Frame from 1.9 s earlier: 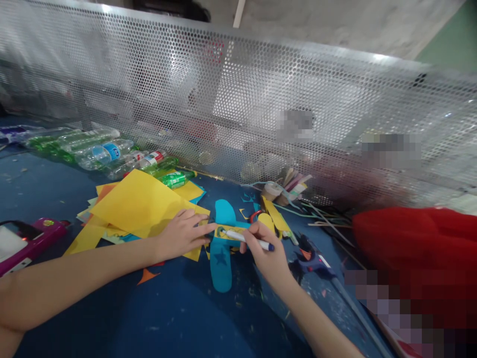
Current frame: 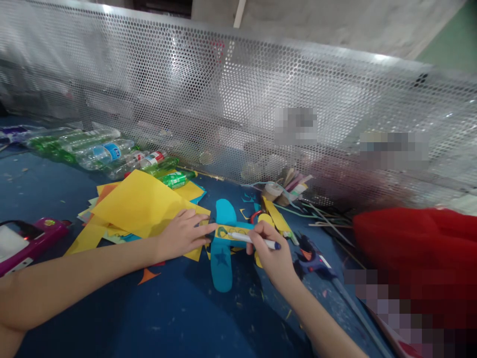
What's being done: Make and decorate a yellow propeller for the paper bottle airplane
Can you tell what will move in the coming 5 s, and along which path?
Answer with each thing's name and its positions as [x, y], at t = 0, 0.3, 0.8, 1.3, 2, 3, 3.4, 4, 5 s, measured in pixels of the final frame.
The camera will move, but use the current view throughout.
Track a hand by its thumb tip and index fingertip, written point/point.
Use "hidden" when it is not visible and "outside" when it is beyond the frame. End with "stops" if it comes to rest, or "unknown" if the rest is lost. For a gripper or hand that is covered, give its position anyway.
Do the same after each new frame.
right hand: [249, 231]/[255, 242] [249, 230]/[255, 243] [249, 231]/[256, 242] [247, 231]/[254, 243] [248, 231]/[254, 242] [249, 228]/[254, 243] [249, 229]/[247, 237] [244, 236]/[243, 240] [243, 232]/[250, 246]

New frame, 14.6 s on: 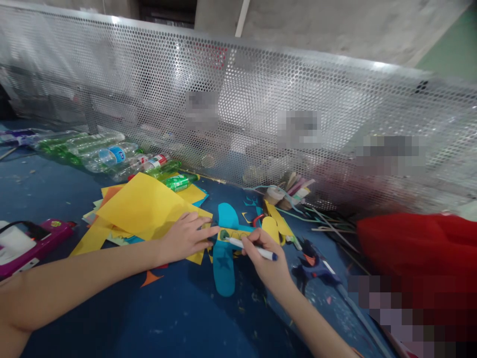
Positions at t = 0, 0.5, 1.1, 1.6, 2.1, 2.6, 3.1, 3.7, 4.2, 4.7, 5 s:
white marker with blue end: [252, 249] [254, 248] [251, 247] [275, 242] [260, 241] stops
right hand: [243, 236]/[249, 250] [244, 236]/[252, 250] [243, 236]/[251, 249] [264, 226]/[265, 238] [252, 231]/[260, 244] [251, 230]/[259, 243] [250, 230]/[258, 243] [252, 230]/[260, 242] stops

